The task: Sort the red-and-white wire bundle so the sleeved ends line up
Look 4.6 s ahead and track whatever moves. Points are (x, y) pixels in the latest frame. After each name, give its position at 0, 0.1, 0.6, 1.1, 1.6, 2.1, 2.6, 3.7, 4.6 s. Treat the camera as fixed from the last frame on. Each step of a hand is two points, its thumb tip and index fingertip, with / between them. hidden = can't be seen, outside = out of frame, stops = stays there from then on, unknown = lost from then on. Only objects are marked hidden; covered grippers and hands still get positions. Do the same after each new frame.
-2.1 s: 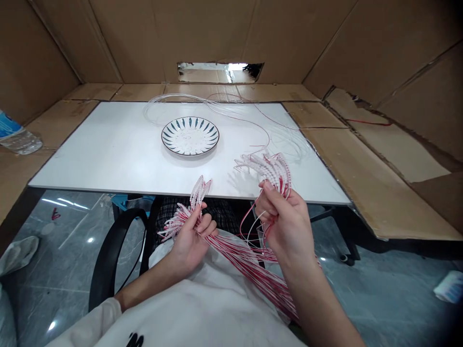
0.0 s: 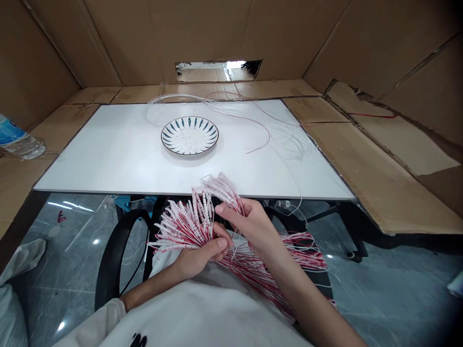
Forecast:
smaller red-and-white sleeved wire bundle: (229, 198) (226, 201) (227, 197) (230, 195) (220, 201) (218, 200) (218, 200) (222, 198) (233, 193)
left hand: (224, 238)/(229, 247) (226, 240)/(228, 249) (224, 231)/(232, 243) (218, 223)/(231, 234) (228, 227)/(228, 247) (228, 232)/(228, 242) (227, 223)/(226, 243) (229, 235)/(228, 235) (217, 222)/(226, 241)
right hand: (215, 205)/(226, 218) (207, 215)/(221, 233) (215, 208)/(227, 226) (220, 206)/(223, 217) (209, 212)/(218, 221) (209, 208)/(212, 219) (211, 209)/(204, 213) (213, 205)/(219, 220) (224, 203)/(223, 209)

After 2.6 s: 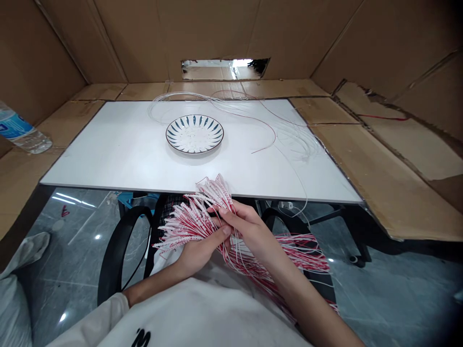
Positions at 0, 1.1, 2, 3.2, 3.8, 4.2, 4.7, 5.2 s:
smaller red-and-white sleeved wire bundle: (223, 199) (228, 197) (239, 192) (247, 187) (321, 179) (267, 179) (244, 187) (252, 185)
left hand: (232, 223)/(230, 242) (233, 234)/(231, 234) (222, 220)/(230, 240) (225, 222)/(226, 243) (223, 221)/(224, 242) (227, 226)/(224, 248) (236, 238)/(226, 267) (227, 223)/(226, 245)
right hand: (216, 208)/(209, 211) (218, 204)/(223, 219) (230, 202)/(228, 208) (242, 191)/(240, 206) (301, 172)/(300, 189) (258, 185)/(251, 193) (236, 196)/(229, 202) (238, 193)/(252, 211)

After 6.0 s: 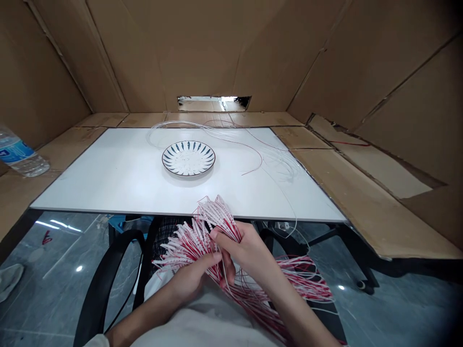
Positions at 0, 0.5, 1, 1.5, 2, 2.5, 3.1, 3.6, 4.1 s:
smaller red-and-white sleeved wire bundle: (224, 220) (230, 213) (227, 216) (225, 220) (225, 219) (226, 218) (253, 203) (224, 226) (246, 205)
left hand: (223, 249)/(226, 276) (220, 240)/(224, 252) (215, 238)/(220, 251) (213, 236)/(217, 254) (214, 237)/(210, 259) (216, 239)/(219, 251) (218, 242)/(226, 243) (227, 261)/(229, 274) (218, 250)/(223, 258)
right hand: (208, 233)/(217, 247) (215, 222)/(219, 237) (213, 227)/(219, 236) (209, 247)/(216, 242) (211, 245)/(215, 238) (213, 231)/(218, 237) (239, 210)/(248, 223) (208, 249)/(212, 250) (234, 212)/(245, 224)

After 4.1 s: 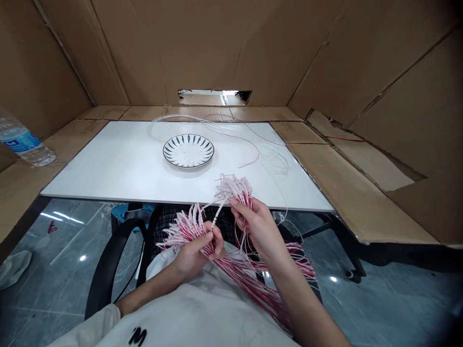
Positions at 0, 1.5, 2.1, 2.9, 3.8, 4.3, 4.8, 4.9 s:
smaller red-and-white sleeved wire bundle: (240, 193) (272, 183) (235, 199) (235, 205) (217, 214) stops
left hand: (214, 232)/(218, 238) (202, 216)/(210, 202) (211, 224)/(214, 231) (211, 224)/(217, 218) unknown
right hand: (229, 198)/(239, 210) (261, 189)/(262, 194) (234, 203)/(231, 217) (229, 213)/(238, 231) (203, 229)/(206, 235) (203, 229)/(209, 236) (206, 223)/(215, 235) (205, 222)/(213, 234)

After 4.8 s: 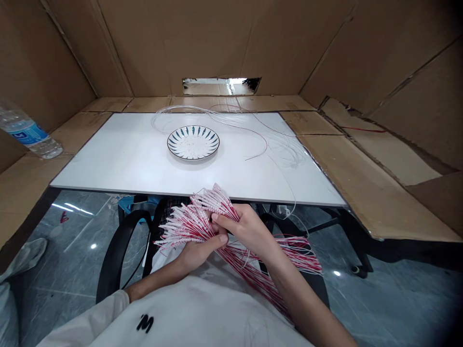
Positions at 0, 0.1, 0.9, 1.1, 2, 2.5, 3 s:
left hand: (225, 234)/(223, 246) (222, 229)/(222, 247) (219, 222)/(224, 244) (220, 218)/(223, 240) (220, 222)/(222, 239) (218, 227)/(220, 240) (224, 223)/(224, 237)

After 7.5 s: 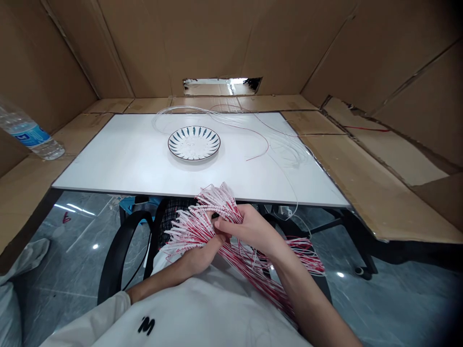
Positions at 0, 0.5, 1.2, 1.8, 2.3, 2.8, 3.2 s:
left hand: (225, 230)/(231, 233) (223, 234)/(232, 229) (220, 241)/(225, 238) (225, 227)/(230, 223) (226, 231)/(232, 231) (224, 229)/(225, 240) (229, 236)/(228, 245)
right hand: (216, 223)/(222, 230) (215, 216)/(217, 226) (213, 220)/(217, 226) (220, 221)/(228, 227) (221, 221)/(226, 226) (222, 212)/(223, 217) (219, 208)/(230, 221)

